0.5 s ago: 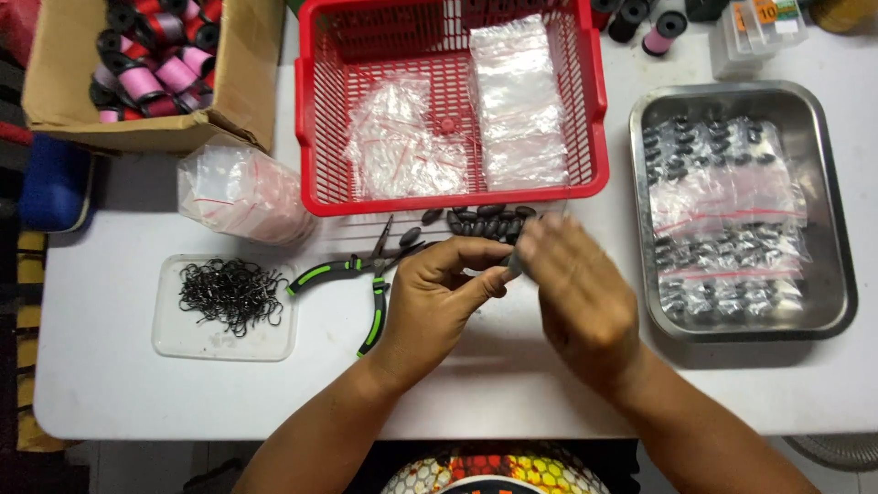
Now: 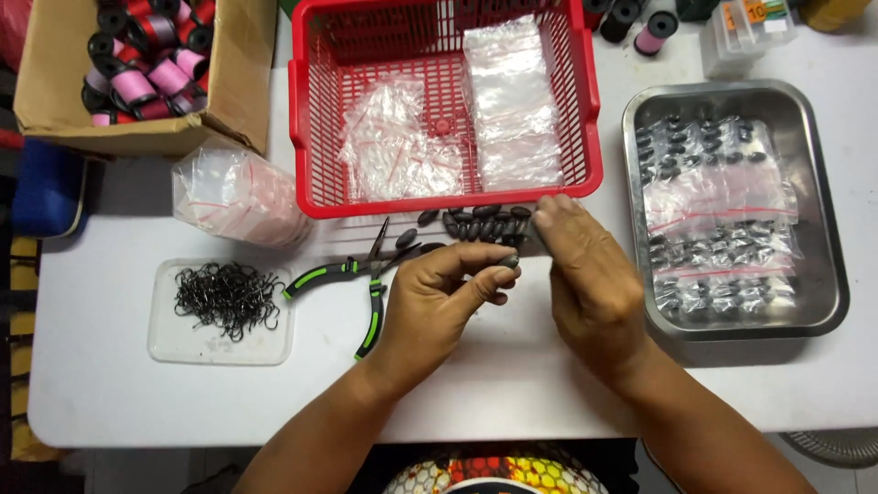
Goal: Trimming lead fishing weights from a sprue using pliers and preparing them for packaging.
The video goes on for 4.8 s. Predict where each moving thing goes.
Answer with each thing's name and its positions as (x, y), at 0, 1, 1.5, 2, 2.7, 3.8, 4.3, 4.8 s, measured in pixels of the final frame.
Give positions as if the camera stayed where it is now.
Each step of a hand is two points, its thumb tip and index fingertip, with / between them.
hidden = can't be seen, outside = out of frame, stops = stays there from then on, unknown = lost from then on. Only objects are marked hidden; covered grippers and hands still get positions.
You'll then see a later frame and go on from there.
oval lead fishing weight: (508, 261) (513, 274) (508, 265) (509, 266) (500, 252) (480, 247) (484, 251) (491, 252)
dark gray sandpaper square: (536, 235) (523, 277) (519, 271) (526, 264) (561, 247) (551, 229) (556, 230) (586, 232)
left hand: (507, 271)/(510, 252) (505, 279)/(523, 264) (503, 272)/(518, 259) (501, 268)/(514, 254) (493, 248)/(515, 254) (473, 243)/(491, 228) (478, 248)/(494, 234) (490, 258)/(502, 242)
right hand: (558, 245)/(531, 224) (543, 282)/(524, 257) (533, 289)/(519, 264) (534, 279)/(516, 260) (579, 252)/(558, 222) (583, 243)/(547, 207) (586, 241)/(551, 206) (601, 235)/(594, 215)

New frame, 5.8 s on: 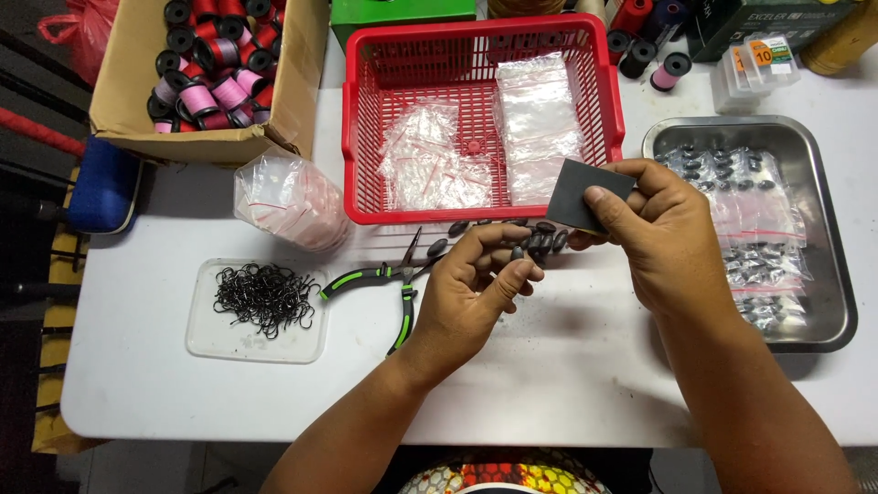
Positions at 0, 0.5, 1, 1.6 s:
oval lead fishing weight: (517, 255) (508, 252) (490, 246) (555, 302)
left hand: (525, 265)/(526, 238) (517, 266)/(511, 244) (499, 255)/(484, 242) (552, 315)/(546, 305)
right hand: (592, 192)/(594, 179) (489, 24)/(468, 5) unknown

